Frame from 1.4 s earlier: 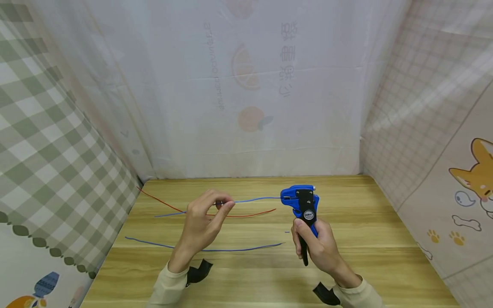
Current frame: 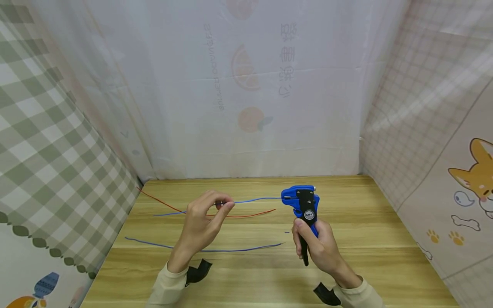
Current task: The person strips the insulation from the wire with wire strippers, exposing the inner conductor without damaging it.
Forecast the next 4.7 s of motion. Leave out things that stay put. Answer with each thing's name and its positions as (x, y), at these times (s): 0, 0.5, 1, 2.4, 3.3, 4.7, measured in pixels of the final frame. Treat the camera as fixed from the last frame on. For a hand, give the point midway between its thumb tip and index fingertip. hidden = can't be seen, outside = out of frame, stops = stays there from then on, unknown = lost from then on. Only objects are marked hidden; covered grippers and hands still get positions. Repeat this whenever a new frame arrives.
blue and black wire stripper: (306, 211) (307, 210) (307, 210) (327, 210) (332, 209) (333, 208)
shorter blue wire: (221, 204) (221, 203) (222, 203) (221, 205) (221, 219) (222, 236)
left hand: (238, 206) (237, 205) (238, 205) (239, 206) (241, 222) (248, 239)
right hand: (301, 231) (301, 231) (301, 231) (316, 225) (321, 223) (322, 220)

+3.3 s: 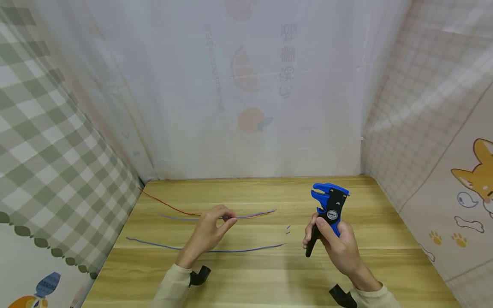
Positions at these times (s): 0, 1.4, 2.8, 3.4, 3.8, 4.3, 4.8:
shorter blue wire: (221, 220) (222, 237) (224, 240) stops
left hand: (241, 222) (248, 240) (251, 244) (252, 240) (248, 222) stops

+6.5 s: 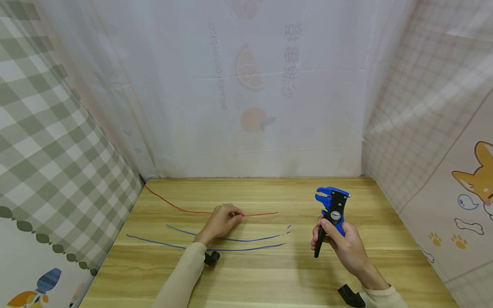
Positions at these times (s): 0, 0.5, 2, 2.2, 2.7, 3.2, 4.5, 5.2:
blue and black wire stripper: (335, 211) (335, 211) (320, 212) (319, 213) (315, 215) (311, 216) stops
red wire: (208, 212) (208, 210) (222, 198) (223, 198) (225, 198) (226, 199) stops
left hand: (247, 218) (246, 214) (241, 201) (240, 201) (241, 200) (243, 202) stops

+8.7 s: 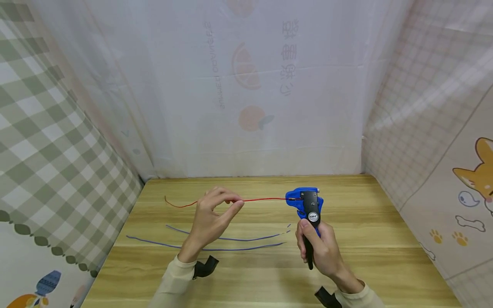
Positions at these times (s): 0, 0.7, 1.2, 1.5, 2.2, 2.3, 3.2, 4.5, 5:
blue and black wire stripper: (310, 214) (310, 214) (310, 214) (310, 214) (311, 214) (311, 214) (322, 211) (330, 210) (334, 210)
red wire: (229, 201) (228, 200) (227, 201) (227, 201) (228, 201) (228, 201) (218, 200) (213, 216) (207, 217)
left hand: (247, 205) (246, 204) (246, 204) (246, 204) (246, 205) (246, 205) (235, 203) (241, 218) (241, 222)

